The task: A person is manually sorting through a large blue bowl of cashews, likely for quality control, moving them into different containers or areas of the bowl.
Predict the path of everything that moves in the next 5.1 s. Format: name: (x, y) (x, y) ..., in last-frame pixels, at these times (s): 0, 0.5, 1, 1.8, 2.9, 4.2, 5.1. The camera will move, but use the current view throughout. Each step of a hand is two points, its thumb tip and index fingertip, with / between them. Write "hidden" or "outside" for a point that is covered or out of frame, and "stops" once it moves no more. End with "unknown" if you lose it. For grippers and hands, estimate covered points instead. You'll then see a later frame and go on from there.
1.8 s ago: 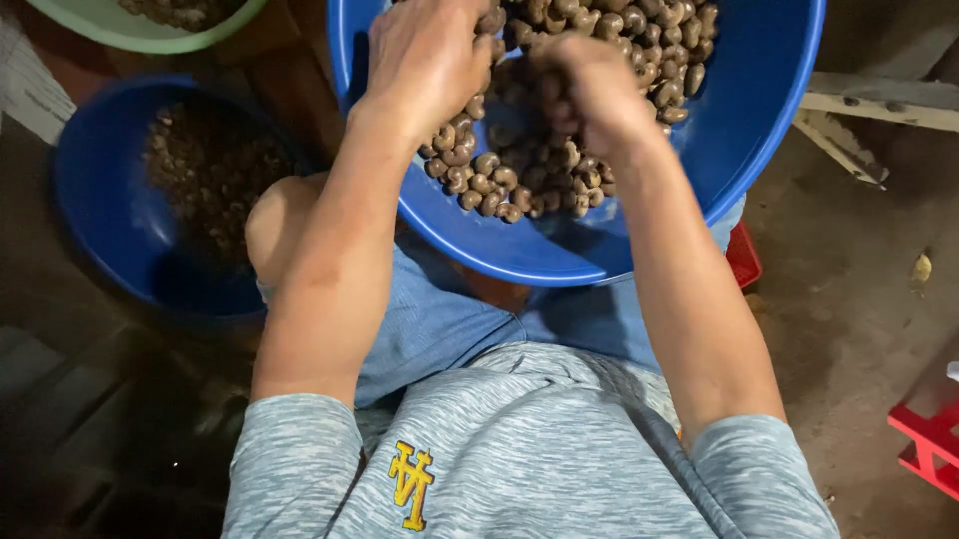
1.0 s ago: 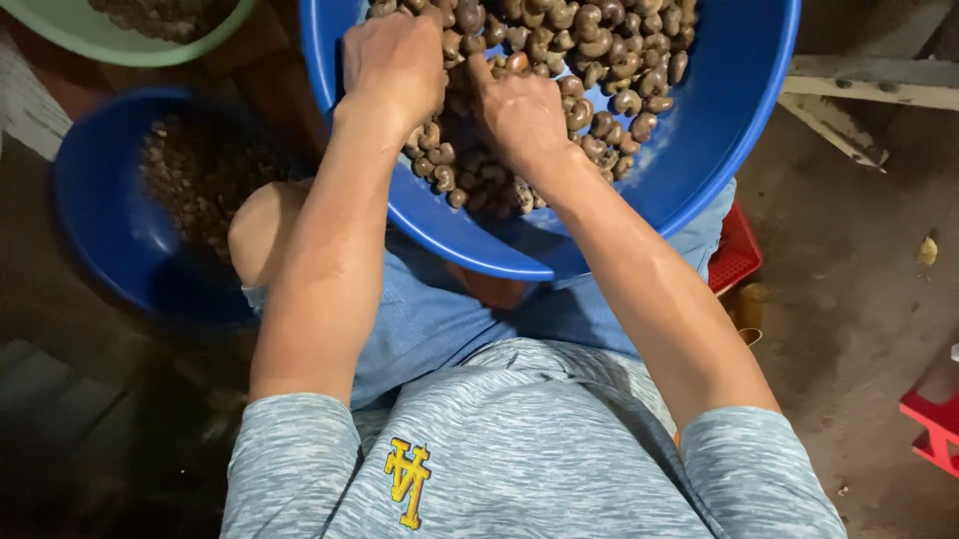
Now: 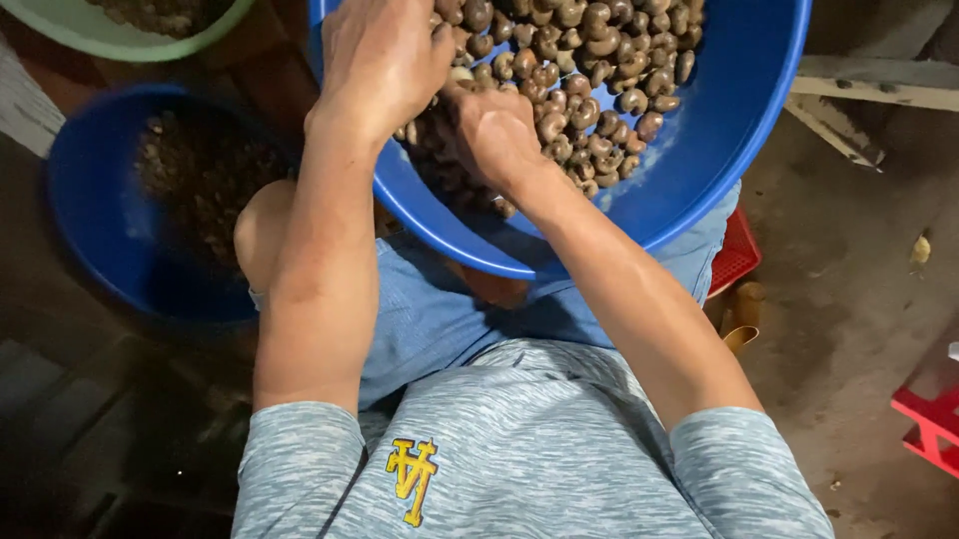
handful of cashews: (534, 128) (508, 147) (599, 178) (700, 273) hidden hidden hidden
left hand: (444, 29)/(434, 9) (470, 21)/(461, 16) (678, 174)/(665, 167) (542, 197)/(534, 175) (487, 153)/(483, 120) (528, 172)/(536, 167) (562, 168)/(568, 161)
right hand: (444, 113)/(447, 90) (505, 106)/(490, 108) (602, 122)/(580, 115) (718, 258)/(711, 249) (676, 181)/(687, 152) (703, 177)/(720, 157) (645, 184)/(651, 177)

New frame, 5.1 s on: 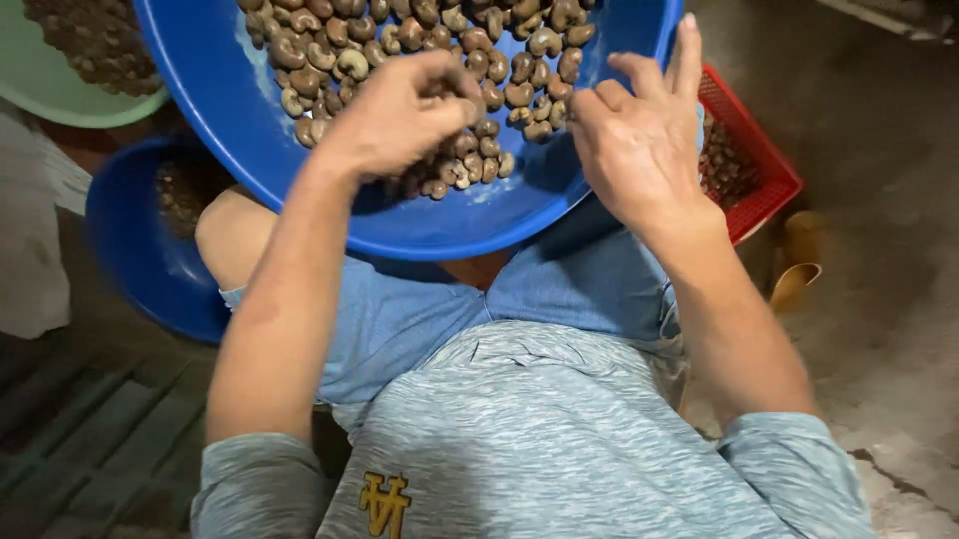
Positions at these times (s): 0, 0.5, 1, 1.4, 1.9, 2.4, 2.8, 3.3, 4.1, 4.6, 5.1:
handful of cashews: (437, 93) (398, 88) (394, 89) (414, 101) (368, 89) (354, 83) (352, 84) hidden hidden hidden hidden
handful of cashews: hidden hidden hidden hidden hidden hidden hidden hidden hidden (441, 12) (481, 19)
left hand: (465, 117)/(474, 108) (412, 77)/(424, 64) (416, 80)/(424, 67) (404, 60)/(438, 49) (359, 25)/(385, 58) (325, 6)/(373, 63) (325, 7)/(370, 55) (376, 25)/(399, 35) (357, 22)/(367, 28) (336, 9)/(349, 0) (309, 31)/(311, 31)
right hand: (577, 108)/(579, 97) (544, 106)/(544, 105) (498, 136)/(530, 113) (445, 126)/(446, 92) (551, 92)/(540, 23) (517, 61)/(489, 20) (498, 162)/(474, 114) (460, 33)/(448, 7) (450, 52)/(439, 27) outside (418, 58)/(407, 55)

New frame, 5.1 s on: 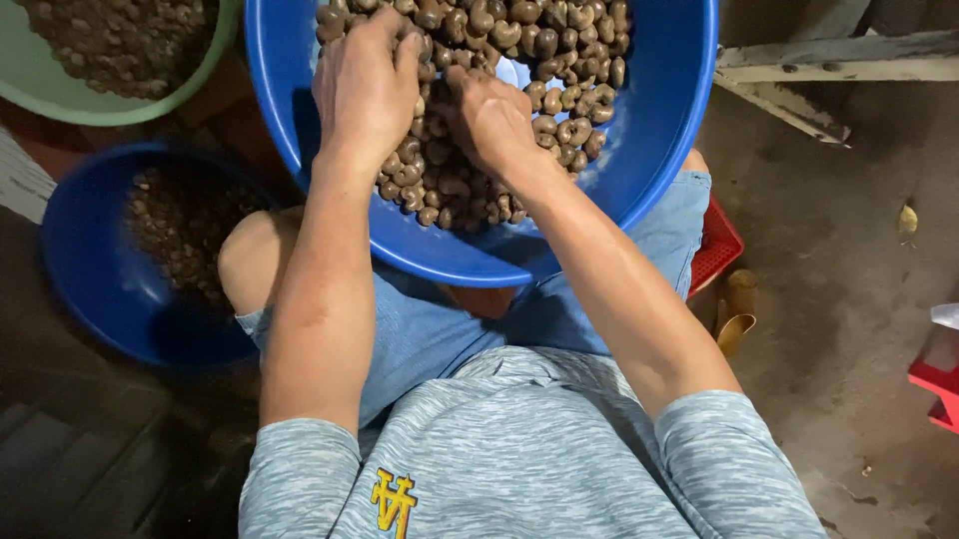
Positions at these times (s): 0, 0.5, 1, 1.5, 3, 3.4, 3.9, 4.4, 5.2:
handful of cashews: hidden hidden hidden hidden (405, 70) (402, 60) (389, 56) (405, 58) (408, 57)
handful of cashews: (579, 65) (621, 79) (609, 86) (599, 91) hidden hidden (622, 50) (606, 63) (574, 88)
left hand: (407, 39)/(404, 38) (370, 93)/(395, 69) (384, 105)/(394, 97) (390, 105)/(398, 114) (405, 4)/(452, 8) outside/(431, 32) outside/(417, 25) outside/(430, 26) outside/(429, 22)
right hand: (471, 84)/(452, 79) (661, 7)/(619, 47) (584, 91)/(599, 97) (590, 56)/(579, 67) (586, 91)/(586, 95) (579, 88)/(577, 63) (598, 56)/(611, 44) (611, 112)/(614, 116) (589, 24)/(561, 55)

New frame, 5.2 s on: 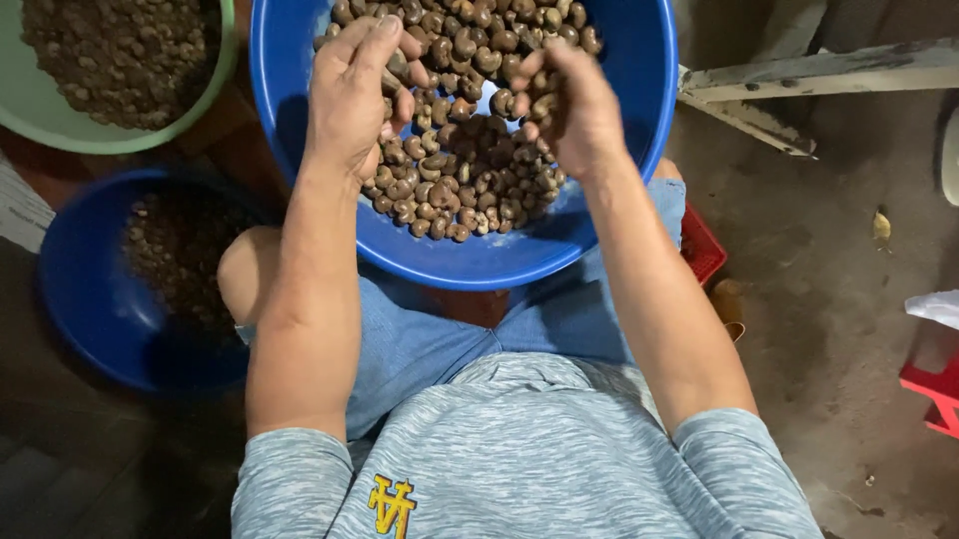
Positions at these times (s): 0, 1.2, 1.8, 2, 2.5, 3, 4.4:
handful of cashews: (393, 81) (370, 81) (454, 137) (478, 154) (532, 190) (563, 201) hidden
handful of cashews: (545, 102) (587, 142) (603, 171) (604, 165) (542, 198) (563, 201) hidden
left hand: (388, 26)/(409, 49) (399, 77)/(401, 73) (337, 141)/(332, 153) (345, 150)/(332, 155) (562, 161)/(566, 138) (579, 209)/(585, 182) (456, 176)/(451, 161)
right hand: (553, 44)/(532, 74) (587, 100)/(580, 125) (630, 124)/(592, 135) (635, 118)/(594, 128) (540, 145)/(512, 170) (562, 153)/(532, 164) (707, 212)/(707, 199)

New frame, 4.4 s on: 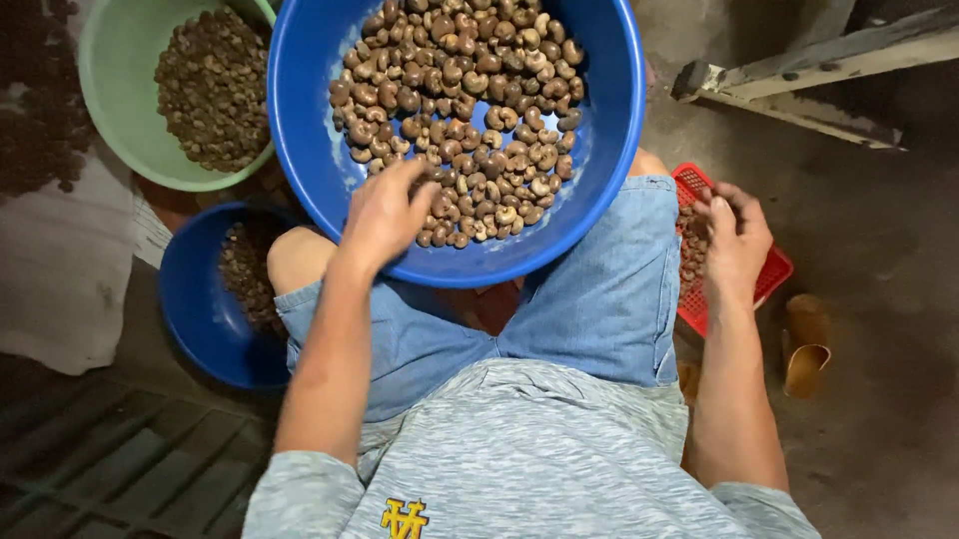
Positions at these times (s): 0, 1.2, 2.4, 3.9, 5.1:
handful of cashews: hidden hidden (316, 126) hidden (281, 69)
left hand: (432, 188)/(430, 175) (324, 121)/(319, 106) (327, 113)/(324, 96) (333, 122)/(347, 86) (297, 74)/(288, 42)
right hand: (720, 201)/(722, 186) (421, 158)/(404, 139) (387, 177)/(394, 173) (397, 162)/(413, 152) (433, 151)/(418, 137)

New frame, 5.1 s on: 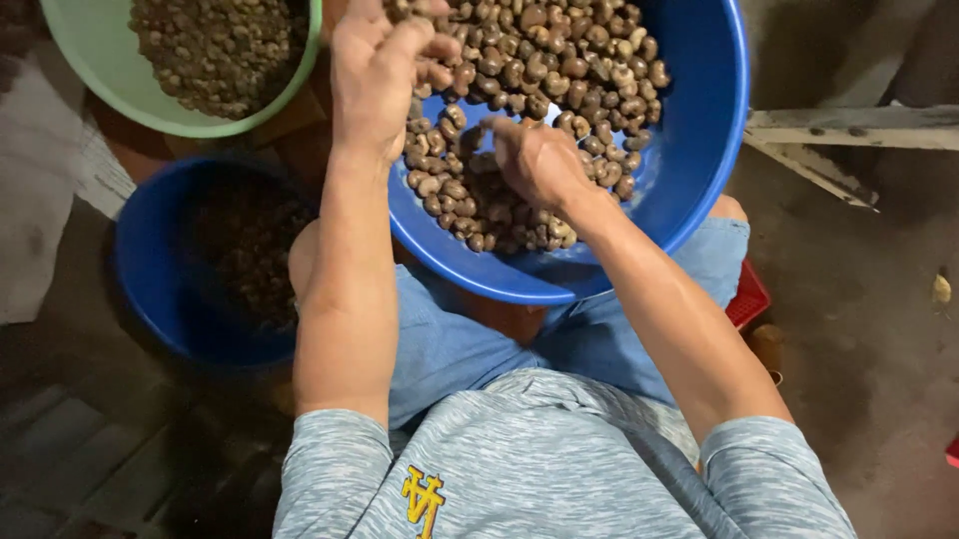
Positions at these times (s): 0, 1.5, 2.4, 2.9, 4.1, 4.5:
handful of cashews: (408, 15) (396, 57) (426, 62) hidden (430, 66) (432, 65)
handful of cashews: hidden (449, 149) (538, 146) (600, 144) hidden hidden
left hand: (422, 25)/outside outside/(421, 26) (445, 52)/(457, 41) (449, 90)/(442, 63) (406, 18)/(445, 22) (451, 105)/(436, 103)
right hand: (504, 142)/(488, 124) (452, 156)/(446, 147) (428, 151)/(438, 129) (617, 107)/(586, 101) (488, 131)/(490, 115) (516, 167)/(506, 147)

